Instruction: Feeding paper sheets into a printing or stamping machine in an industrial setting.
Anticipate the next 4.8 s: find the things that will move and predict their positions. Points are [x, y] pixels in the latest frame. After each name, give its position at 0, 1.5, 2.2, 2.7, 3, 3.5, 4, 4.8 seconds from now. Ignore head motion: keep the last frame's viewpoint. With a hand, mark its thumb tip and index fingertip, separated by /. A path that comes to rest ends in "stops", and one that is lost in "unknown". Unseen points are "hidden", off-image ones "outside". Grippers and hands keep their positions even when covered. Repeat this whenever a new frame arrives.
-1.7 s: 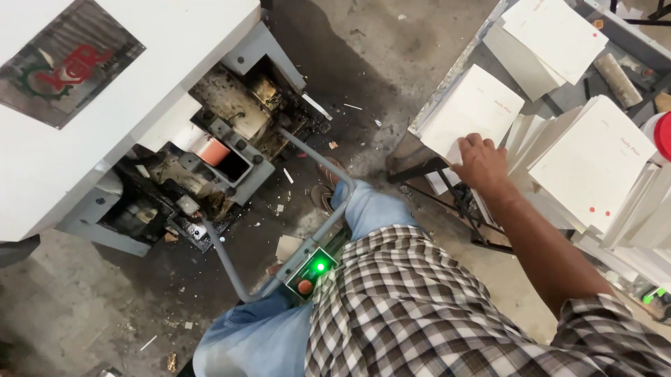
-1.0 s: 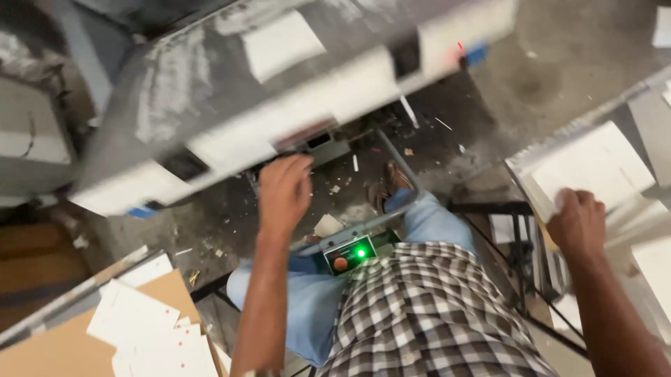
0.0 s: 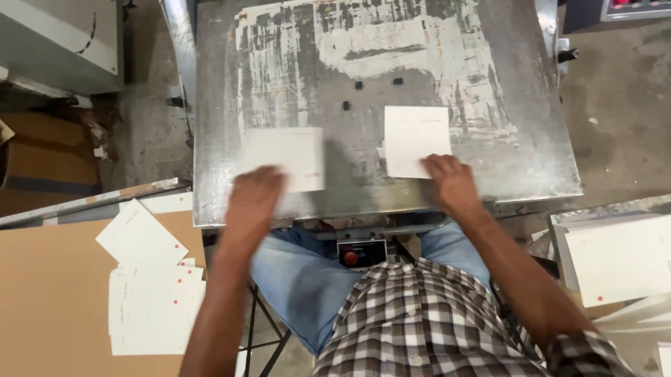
white printed paper sheet: [283, 159] [146, 326] hidden hidden hidden [154, 317] stops
white printed paper sheet: [417, 141] [377, 126] hidden hidden hidden hidden [372, 124] [52, 251]
white printed paper sheet: [623, 261] [623, 261] [623, 261] [615, 247] [619, 249] [627, 254] outside [382, 137]
left hand: [268, 195]/[281, 175] [194, 320]/[174, 309] [290, 242]/[290, 225] [302, 242]/[303, 226] [300, 243]/[302, 225] [352, 182]/[361, 166] [376, 174]/[377, 154] [64, 308]/[73, 293]
right hand: [436, 183]/[424, 160] [368, 147]/[380, 121] [470, 194]/[474, 187] [552, 275]/[580, 261] [560, 277]/[576, 261] [583, 282]/[585, 265] [665, 265]/[656, 264] [401, 179]/[388, 159]

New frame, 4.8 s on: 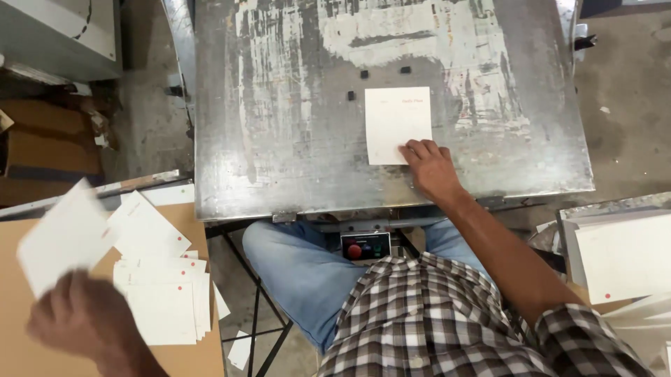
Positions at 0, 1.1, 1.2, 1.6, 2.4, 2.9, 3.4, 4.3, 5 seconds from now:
white printed paper sheet: [65, 239] [151, 306] [151, 306] [151, 306] [151, 306] [151, 306] [151, 306] [151, 306] hidden
white printed paper sheet: [398, 126] [384, 118] [384, 117] [380, 60] hidden hidden [390, 36] [284, 172] [135, 315]
white printed paper sheet: [627, 260] [627, 260] [627, 260] [627, 260] [666, 256] [650, 248] [668, 246] [407, 138] [377, 122]
left hand: [79, 296]/[87, 281] [241, 302]/[233, 292] [254, 302]/[247, 292] [268, 306]/[264, 294] [241, 241]/[239, 234] [294, 241]/[296, 229] [394, 145]/[395, 136] [275, 198]/[280, 182] [168, 321]/[169, 317]
right hand: [416, 169]/[404, 148] [394, 131]/[398, 108] [392, 130]/[398, 106] [378, 53]/[390, 29] [558, 265]/[603, 249] [582, 275]/[596, 253] [645, 278]/[643, 273] [434, 172]/[416, 150] [404, 156]/[391, 142]

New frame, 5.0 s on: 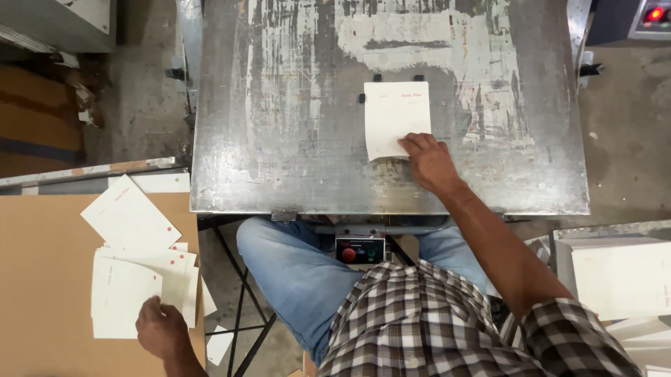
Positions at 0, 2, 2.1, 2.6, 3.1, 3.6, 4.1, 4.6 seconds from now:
white printed paper sheet: [127, 298] hidden hidden hidden [153, 300] [153, 300] [153, 300] hidden
white printed paper sheet: [397, 119] hidden hidden hidden [447, 83] [412, 155] [86, 265] [135, 305]
white printed paper sheet: [624, 280] [656, 277] [658, 274] [650, 273] outside [485, 121] [411, 126] [408, 126]
left hand: [159, 307]/[160, 303] [252, 240]/[250, 231] [252, 243]/[251, 232] [316, 227]/[322, 210] [418, 130]/[409, 98] [371, 188]/[378, 181] [76, 318]/[85, 320] [174, 299]/[172, 301]
right hand: [415, 157]/[403, 142] [572, 292]/[603, 281] [581, 291]/[600, 279] [606, 296]/[608, 281] outside [487, 175]/[484, 154] [422, 166]/[411, 149] [422, 165]/[408, 148]

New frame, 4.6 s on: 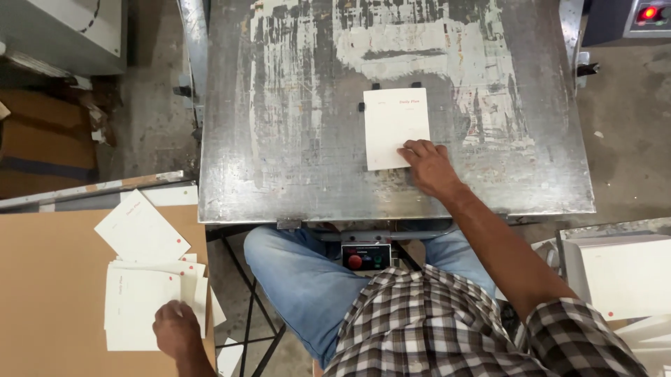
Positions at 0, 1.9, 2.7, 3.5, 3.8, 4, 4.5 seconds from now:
white printed paper sheet: [143, 309] hidden hidden [184, 314] [184, 314] [184, 314] hidden
white printed paper sheet: [397, 128] hidden hidden [416, 128] [369, 165] [196, 183] [137, 313]
white printed paper sheet: [627, 280] [650, 269] [644, 259] outside [494, 137] [427, 147] [400, 130]
left hand: [180, 304]/[179, 306] [240, 255]/[235, 249] [284, 228]/[286, 215] [399, 169]/[404, 161] [335, 172]/[341, 162] [163, 221]/[171, 209] [162, 325]/[162, 319]
right hand: [417, 166]/[402, 150] [567, 289]/[602, 278] [582, 281]/[596, 269] outside [509, 186]/[503, 161] [443, 189]/[429, 168] [422, 169]/[408, 152]

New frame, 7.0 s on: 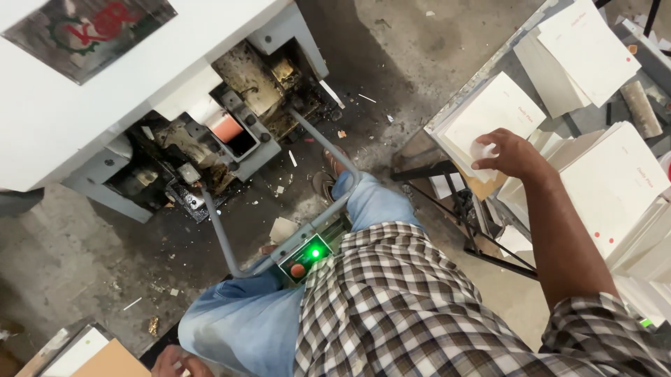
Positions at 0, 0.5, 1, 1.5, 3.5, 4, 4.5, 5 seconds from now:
white printed paper sheet: hidden [109, 42] [226, 133] [119, 215] outside stops
white printed paper sheet: [495, 120] [498, 115] [506, 111] [374, 57] [107, 62] hidden hidden hidden
left hand: [180, 353]/[168, 350] [212, 225]/[208, 213] [258, 174]/[255, 158] [117, 249]/[113, 226] outside unknown
right hand: [474, 167]/[479, 143] [484, 159]/[488, 136] [491, 154]/[489, 134] [418, 108]/[407, 93] [165, 83]/[147, 36] [426, 153]/[436, 127] [469, 157]/[476, 132] [477, 149]/[480, 126]

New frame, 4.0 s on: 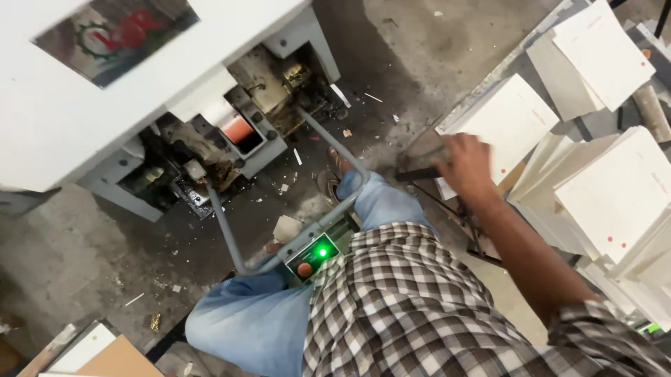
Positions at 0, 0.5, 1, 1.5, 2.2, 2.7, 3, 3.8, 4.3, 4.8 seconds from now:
white printed paper sheet: hidden hidden hidden [237, 144] [77, 331] outside outside outside hidden hidden
white printed paper sheet: [505, 126] [501, 122] [507, 121] [541, 104] [271, 151] [230, 152] [231, 150] [215, 140] hidden hidden
right hand: [434, 163]/[444, 138] [475, 167]/[482, 143] [483, 160]/[486, 137] [542, 138]/[541, 139] [321, 174]/[298, 164] [287, 165]/[265, 159] [285, 164]/[267, 159] [231, 154]/[233, 126] [334, 154]/[332, 131] [472, 171]/[488, 140]

